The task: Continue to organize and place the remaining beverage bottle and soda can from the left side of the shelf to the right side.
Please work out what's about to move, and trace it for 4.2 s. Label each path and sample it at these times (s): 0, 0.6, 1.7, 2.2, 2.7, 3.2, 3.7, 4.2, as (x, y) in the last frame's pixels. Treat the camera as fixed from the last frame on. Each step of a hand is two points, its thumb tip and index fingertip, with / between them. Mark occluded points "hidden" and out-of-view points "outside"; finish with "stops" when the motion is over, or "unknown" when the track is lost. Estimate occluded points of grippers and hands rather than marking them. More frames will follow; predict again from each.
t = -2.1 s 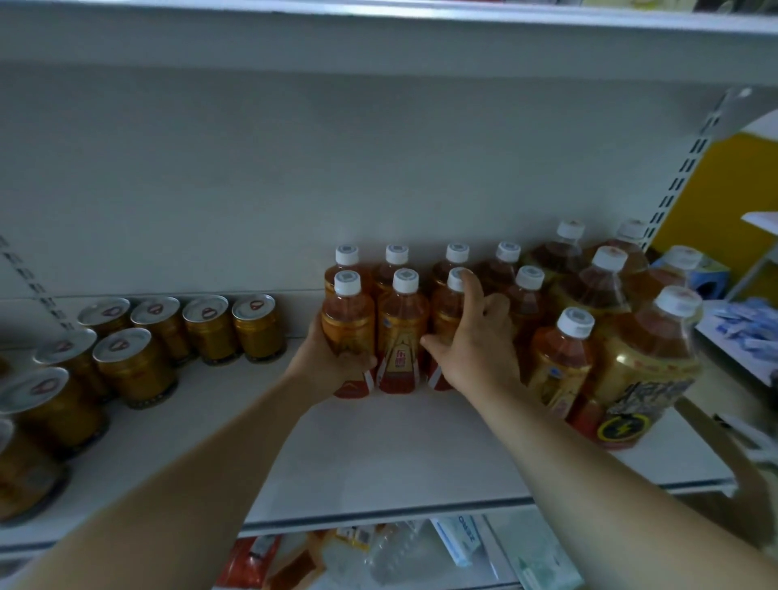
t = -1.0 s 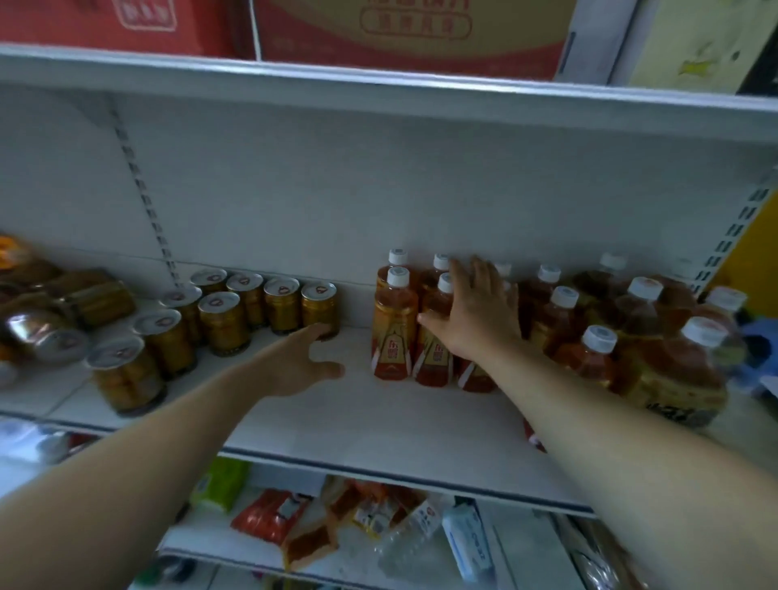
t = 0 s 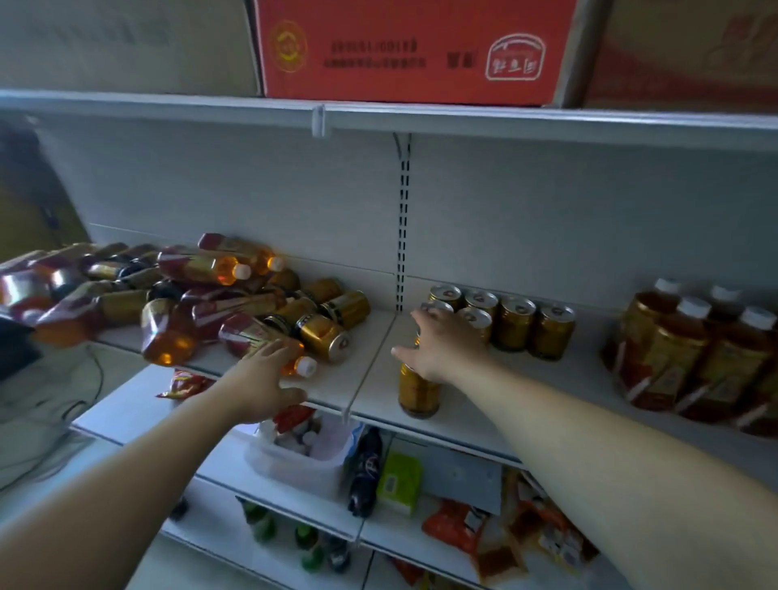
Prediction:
small amber drink bottle with white cap: (261, 342) (268, 351) (363, 348) (367, 355) (430, 385) (688, 430) outside outside
gold soda can: (322, 336) (319, 333) (476, 350) (477, 361) stops
left hand: (309, 391)/(300, 340) (252, 366)/(273, 313) (370, 376)/(356, 340) (379, 407)/(362, 351) (446, 453)/(428, 381) (694, 491)/(653, 408) outside/(743, 415) outside/(769, 391)
right hand: (389, 346)/(414, 308) (312, 355)/(345, 327) (467, 336)/(493, 324) (458, 361)/(486, 334) (532, 408)/(573, 391) outside outside outside

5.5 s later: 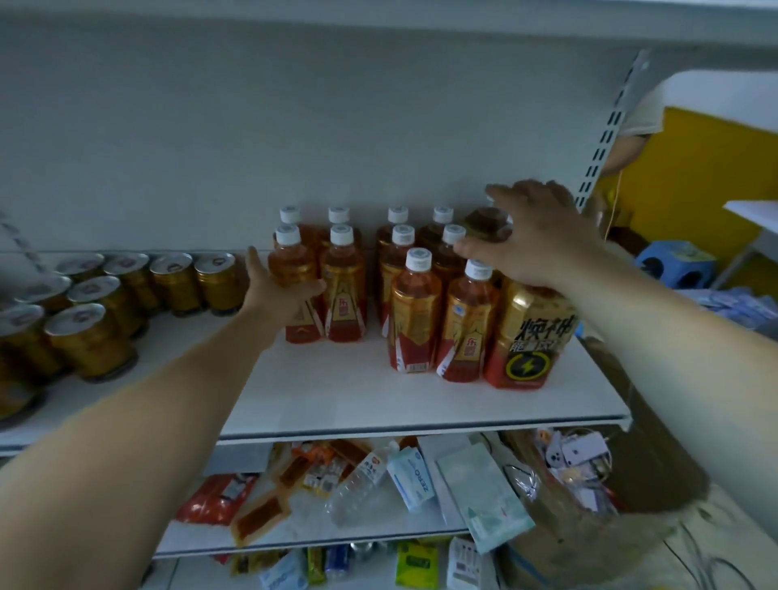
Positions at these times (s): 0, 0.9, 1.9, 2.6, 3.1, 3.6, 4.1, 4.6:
small amber drink bottle with white cap: (295, 280) (313, 280) (326, 283) stops
gold soda can: outside outside outside outside outside outside (27, 370) (49, 380)
gold soda can: outside outside outside outside outside outside (120, 370) (151, 316)
left hand: (323, 281)/(254, 247) (344, 285)/(316, 256) outside outside outside outside (40, 393)/(35, 308) (60, 396)/(69, 309)
right hand: (456, 238)/(490, 182) (448, 265)/(482, 217) outside outside/(9, 278) outside outside (114, 368)/(141, 339) (133, 329)/(170, 291)

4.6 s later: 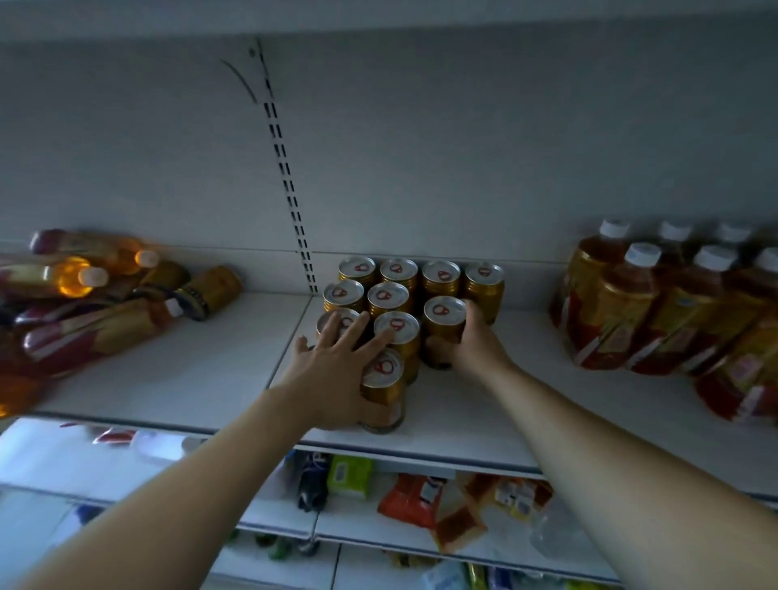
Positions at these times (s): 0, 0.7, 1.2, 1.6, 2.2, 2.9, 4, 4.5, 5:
gold soda can: (444, 330) (433, 317) stops
small amber drink bottle with white cap: outside outside outside (14, 376) outside outside (578, 399) (664, 363) (730, 351)
small amber drink bottle with white cap: (100, 333) (100, 333) (100, 333) (118, 333) (101, 332) (128, 426) (759, 472) (777, 412) outside
left hand: (392, 407)/(391, 320) (357, 349)/(353, 298) (36, 355)/(24, 318) (24, 332)/outside outside (16, 422)/(48, 338) (601, 416)/(569, 349) (648, 419)/(632, 331) (716, 410)/(649, 333)
right hand: (424, 340)/(447, 303) (416, 297)/(441, 255) (143, 318)/(188, 285) (97, 301)/(170, 291) (85, 323)/(147, 288) (93, 415)/(193, 386) (703, 453)/outside (725, 408)/outside (775, 424)/outside

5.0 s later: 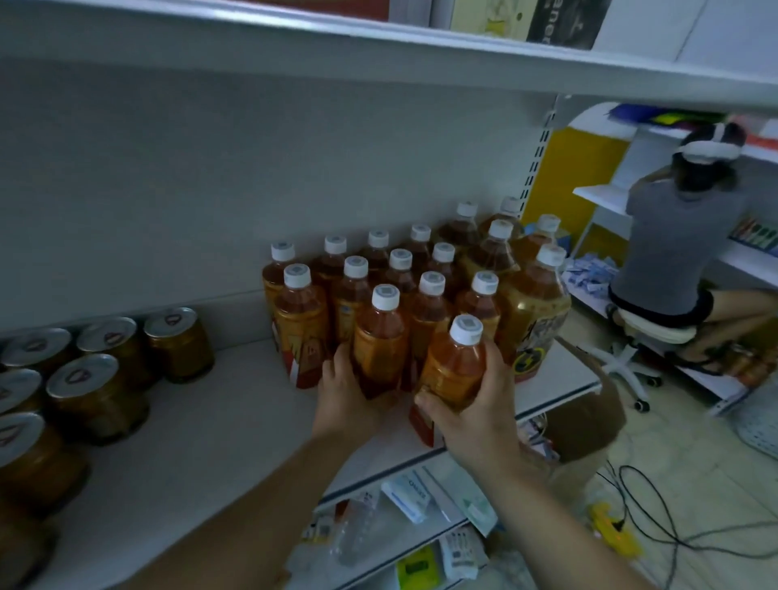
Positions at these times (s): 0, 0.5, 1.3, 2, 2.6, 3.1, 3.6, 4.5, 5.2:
small amber drink bottle with white cap: (450, 377) (456, 381) (328, 359) hidden hidden hidden hidden hidden (329, 363)
gold soda can: hidden hidden hidden hidden hidden hidden outside outside (116, 465)
left hand: (396, 392)/(345, 338) (362, 412)/(327, 370) (230, 484)/(206, 431) outside unknown
right hand: (415, 397)/(479, 334) (422, 405)/(476, 335) (299, 389)/(359, 326) outside unknown

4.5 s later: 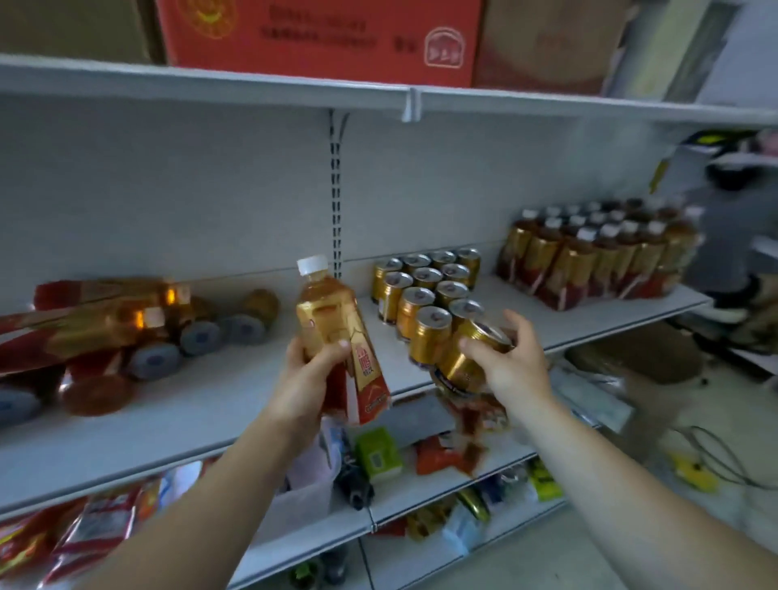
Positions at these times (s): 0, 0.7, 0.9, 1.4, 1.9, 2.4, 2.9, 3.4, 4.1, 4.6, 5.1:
small amber drink bottle with white cap: (339, 342) (451, 246) (454, 242) (500, 239) (567, 276) (647, 287) (652, 281) (656, 273) stops
gold soda can: (472, 356) (506, 301) (500, 299) (480, 299) stops
left hand: (346, 342)/(328, 328) (474, 255)/(444, 239) (477, 248)/(443, 235) (523, 243)/(474, 234) (588, 282)/(549, 268) (662, 297)/(632, 275) (666, 307)/(633, 274) (668, 296)/(642, 272) (674, 294)/(630, 269) (650, 270)/(627, 250) (522, 349)/(480, 309)
right hand: (458, 337)/(497, 307) (496, 298)/(511, 268) (489, 300)/(502, 271) (480, 311)/(469, 272) (573, 314)/(564, 292) (667, 313)/(665, 305) (671, 298)/(661, 282) (670, 299)/(660, 284) (673, 295)/(660, 283) (699, 222)/(693, 208) (543, 256)/(518, 229)

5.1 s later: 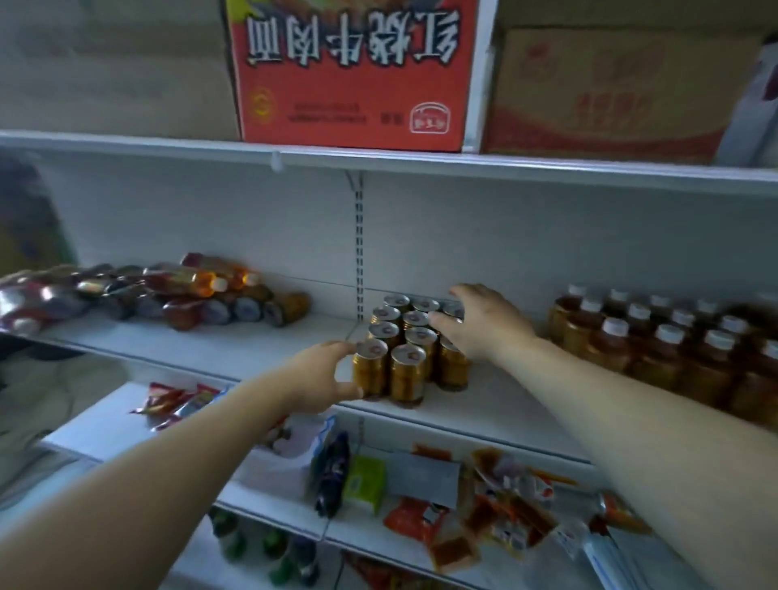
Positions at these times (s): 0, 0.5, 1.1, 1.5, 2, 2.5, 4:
small amber drink bottle with white cap: (182, 282) (182, 282) (180, 278) (188, 280) (217, 269) (338, 314) (460, 361)
gold soda can: (287, 308) (287, 308) (279, 308) (271, 308) (281, 295) (393, 353) (498, 360)
left hand: (364, 390)/(359, 343) (211, 345)/(206, 312) (180, 298)/(187, 260) (179, 294)/(197, 259) (210, 291)/(220, 256) (341, 338)/(338, 307) (481, 388)/(460, 352)
right hand: (427, 311)/(449, 285) (269, 285)/(293, 269) (271, 293)/(300, 310) (264, 308)/(275, 317) (281, 298)/(292, 292) (371, 358)/(433, 334) (485, 376)/(497, 350)

